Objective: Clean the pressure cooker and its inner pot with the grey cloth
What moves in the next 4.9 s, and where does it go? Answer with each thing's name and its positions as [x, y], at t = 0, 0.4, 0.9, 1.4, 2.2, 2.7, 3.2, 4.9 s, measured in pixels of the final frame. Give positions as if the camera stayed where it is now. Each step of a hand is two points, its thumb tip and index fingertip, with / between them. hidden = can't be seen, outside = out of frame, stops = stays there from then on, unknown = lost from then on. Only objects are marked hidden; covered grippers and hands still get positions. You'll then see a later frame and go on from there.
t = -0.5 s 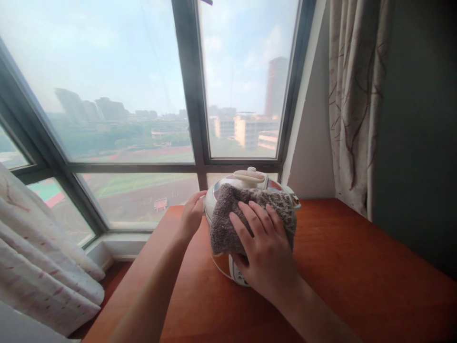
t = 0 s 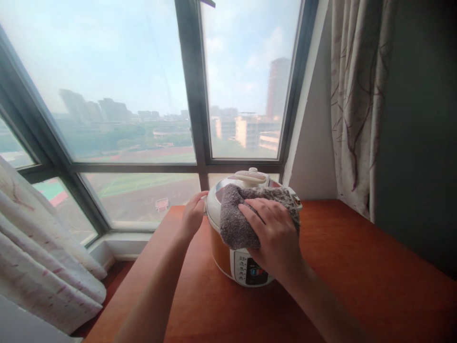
grey cloth: [253, 212] [293, 198] [266, 217] [255, 253] [294, 197] [293, 195] [297, 206] hidden
right hand: [246, 235]/[238, 208] [288, 212]/[294, 193] [241, 251]/[246, 218] [239, 278]/[225, 269] [283, 186]/[281, 181] [287, 185]/[286, 187] [293, 217]/[297, 200] unknown

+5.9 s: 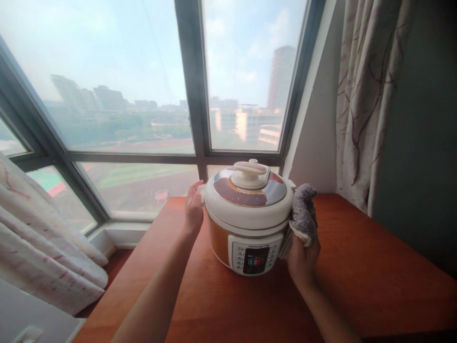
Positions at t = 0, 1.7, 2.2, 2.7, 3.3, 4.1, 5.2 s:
grey cloth: [303, 214] [290, 217] [290, 198] [284, 240] [269, 209] [258, 258] [222, 206]
white and gold pressure cooker: [248, 219] [247, 218] [248, 212] [249, 213] [246, 212] [249, 211] [250, 209]
left hand: [201, 192]/[204, 183] [201, 192]/[205, 184] [202, 188]/[207, 180] [202, 189]/[206, 180] [201, 188]/[205, 180] [202, 188]/[206, 180] [187, 233]/[211, 218]
right hand: [295, 228]/[302, 208] [275, 239]/[294, 210] [280, 218]/[291, 196] [270, 255]/[284, 234] [253, 234]/[247, 207] [257, 275]/[237, 276] [188, 229]/[190, 195]

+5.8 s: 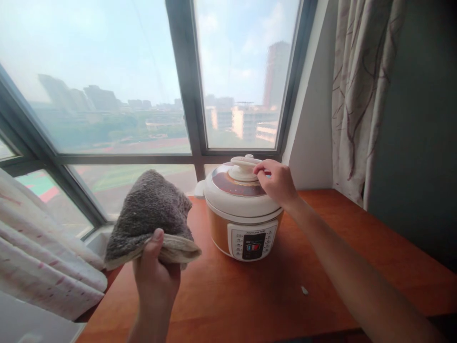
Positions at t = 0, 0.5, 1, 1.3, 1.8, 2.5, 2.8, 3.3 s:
grey cloth: [152, 221] [228, 235] [211, 206] [223, 206] [254, 245] [232, 199] [210, 227] [219, 230]
left hand: [164, 228]/[163, 216] [252, 264]/[239, 233] [239, 224]/[215, 199] [251, 227]/[243, 199] [272, 280]/[282, 251] [253, 222]/[250, 187] [224, 235]/[211, 220] [242, 245]/[227, 223]
right hand: [263, 171]/[255, 174] [243, 168]/[240, 156] [243, 172]/[241, 156] [242, 168]/[241, 154] [246, 159]/[241, 154] [255, 153]/[245, 154] [252, 158]/[244, 155] [251, 159]/[244, 157]

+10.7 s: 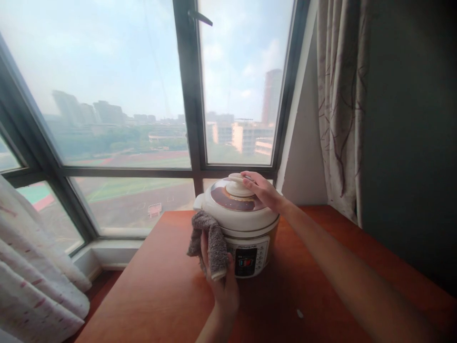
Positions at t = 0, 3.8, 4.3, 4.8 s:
grey cloth: [209, 241] hidden hidden [283, 225]
left hand: [228, 253]/[211, 234] [194, 197]/[193, 193] [200, 199]/[203, 202] [200, 200]/[204, 195]

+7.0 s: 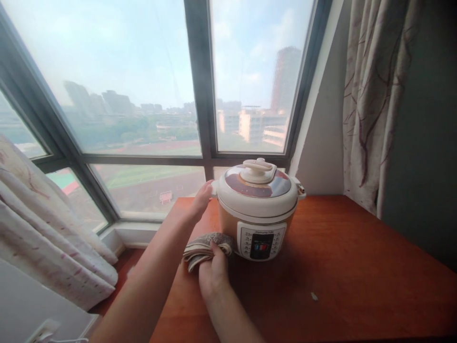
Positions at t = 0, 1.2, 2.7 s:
grey cloth: [206, 250] [265, 297] [259, 204]
left hand: [213, 186]/[217, 182] [212, 185]/[218, 182] [215, 214]/[222, 206]
right hand: [210, 238]/[206, 242] [295, 279]/[278, 283] [217, 207]/[218, 187]

